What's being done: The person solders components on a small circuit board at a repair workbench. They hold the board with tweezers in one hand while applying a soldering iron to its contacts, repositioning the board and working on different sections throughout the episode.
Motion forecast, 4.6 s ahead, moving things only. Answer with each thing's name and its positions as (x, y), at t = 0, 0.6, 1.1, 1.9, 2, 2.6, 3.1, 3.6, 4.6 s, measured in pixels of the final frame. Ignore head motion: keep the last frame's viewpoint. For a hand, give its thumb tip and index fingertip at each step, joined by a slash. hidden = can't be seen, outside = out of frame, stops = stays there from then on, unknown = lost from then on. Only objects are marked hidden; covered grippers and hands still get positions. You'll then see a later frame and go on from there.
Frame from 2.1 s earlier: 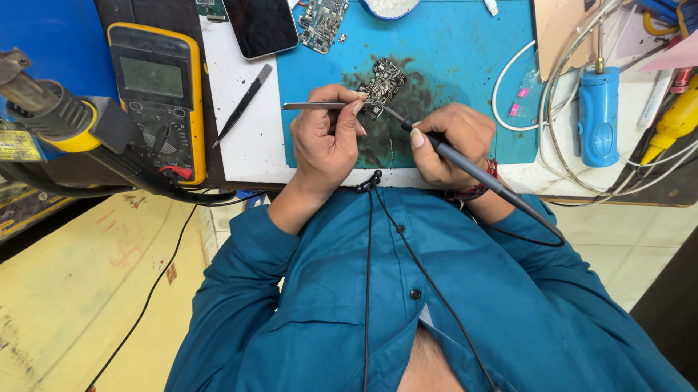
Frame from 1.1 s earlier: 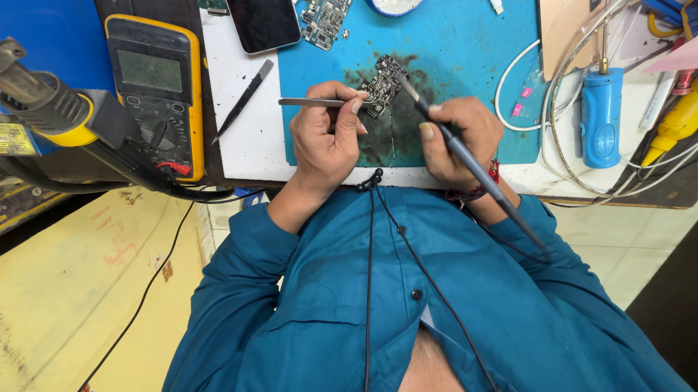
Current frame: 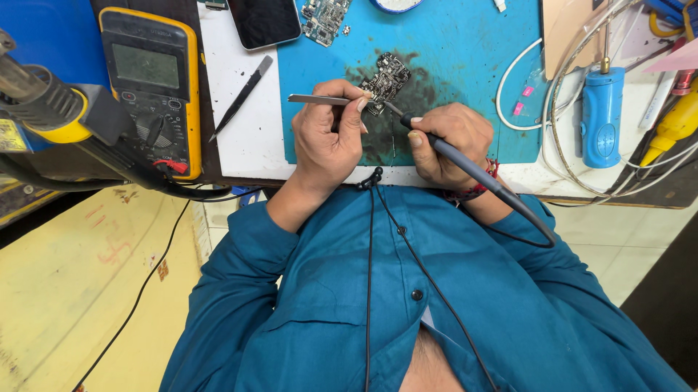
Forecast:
right hand: (409, 128)/(420, 122) (411, 127)/(421, 121) (409, 128)/(421, 123) (411, 128)/(421, 122) (410, 128)/(420, 122) (409, 127)/(419, 121) (410, 130)/(419, 125) (411, 129)/(422, 125) (405, 140)/(415, 137)

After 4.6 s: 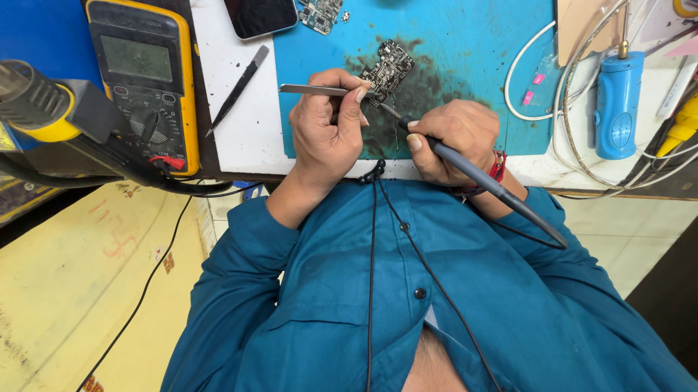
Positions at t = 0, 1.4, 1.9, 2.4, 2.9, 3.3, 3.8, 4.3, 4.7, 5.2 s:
silver metal tweezers: (324, 90) (313, 81) (331, 95) (331, 103) (328, 106) stops
gray soldering iron: (469, 169) (478, 149) (477, 150) (467, 161) (469, 165) stops
left hand: (360, 88)/(353, 81) (352, 82)/(345, 72) (360, 90)/(358, 84) (360, 98)/(356, 92) stops
right hand: (408, 132)/(418, 129) (426, 115)/(433, 109) (419, 115)/(428, 113) (412, 126)/(420, 122) (414, 128)/(422, 125) stops

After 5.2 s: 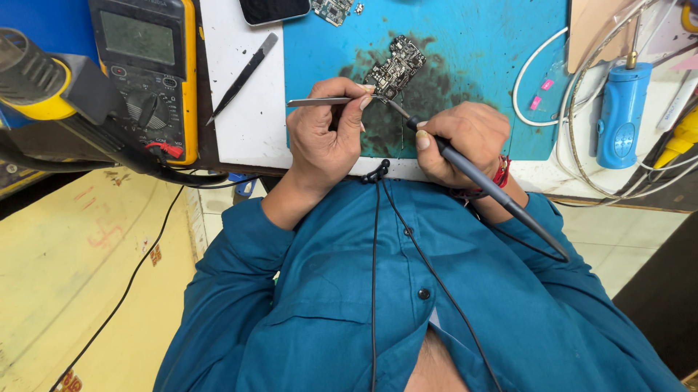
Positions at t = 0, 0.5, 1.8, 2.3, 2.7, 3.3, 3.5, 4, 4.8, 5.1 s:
silver metal tweezers: (332, 100) (332, 100) (322, 86) (326, 88) (327, 90) (324, 85) (316, 81) (321, 69) (327, 74) (328, 74)
gray soldering iron: (471, 171) (470, 164) (448, 127) (479, 145) (464, 158) (470, 151) (481, 143) (475, 150) (469, 148) (469, 148)
small black circuit board: (396, 68) (396, 68) (401, 90) stops
left hand: (364, 95)/(361, 90) (364, 94)/(361, 88) (359, 85)/(352, 73) (362, 85)/(358, 76) (361, 85)/(358, 77) (360, 83)/(354, 72) (354, 81)/(350, 70) (354, 71)/(350, 62) (360, 73)/(357, 66) (361, 73)/(357, 67)
right hand: (419, 128)/(430, 128) (421, 127)/(431, 113) (416, 112)/(442, 74) (433, 113)/(439, 103) (410, 122)/(420, 107) (420, 114)/(429, 103) (435, 107)/(439, 100) (423, 111)/(432, 110) (416, 107)/(427, 105) (416, 107)/(426, 105)

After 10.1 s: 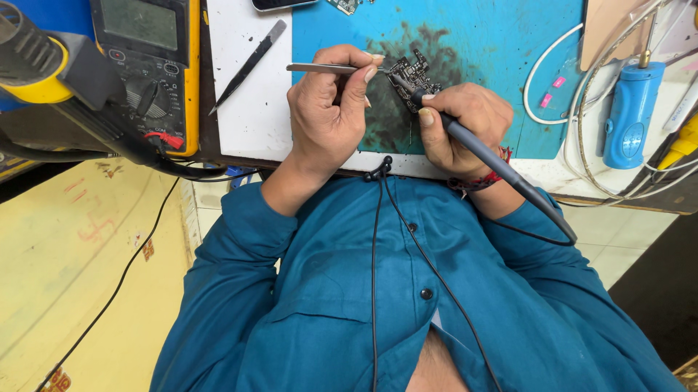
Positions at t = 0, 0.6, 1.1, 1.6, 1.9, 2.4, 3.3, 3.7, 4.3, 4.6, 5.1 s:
gray soldering iron: (476, 146) (475, 147) (474, 149) (475, 149) (475, 149) (476, 148) (476, 149) (476, 148) (479, 147) (445, 121) (426, 98)
small black circuit board: (413, 79) (413, 79) (413, 79) (413, 79) (413, 79) (413, 79) (413, 79) (413, 79) (413, 79) (411, 78) (398, 56)
right hand: (420, 104)/(433, 101) (419, 105)/(431, 103) (418, 106)/(430, 102) (418, 106)/(431, 102) (417, 106)/(431, 103) (420, 106)/(432, 102) (419, 106)/(432, 103) (420, 105)/(433, 102) (425, 102)/(435, 97) (409, 101)/(431, 72) (429, 76)/(416, 51)

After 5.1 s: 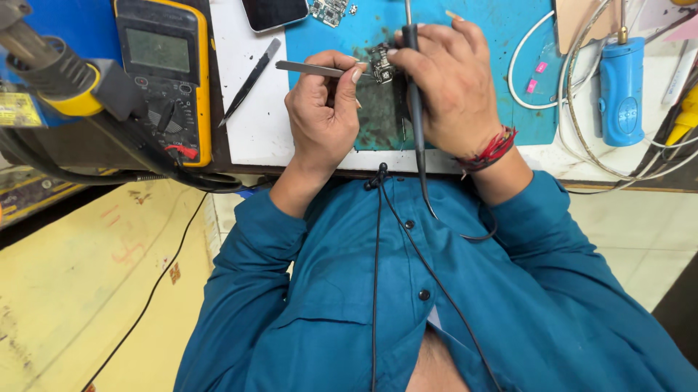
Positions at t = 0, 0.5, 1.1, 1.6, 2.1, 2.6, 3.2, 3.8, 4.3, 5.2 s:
silver metal tweezers: (322, 71) (320, 74) (327, 77) (326, 77) (329, 77) (328, 78) (327, 78) (327, 78) (327, 76) (333, 79)
gray soldering iron: (416, 98) (473, 115) (465, 144) stops
right hand: (417, 78)/(401, 56) (429, 82)/(444, 56) (410, 103)/(420, 104) stops

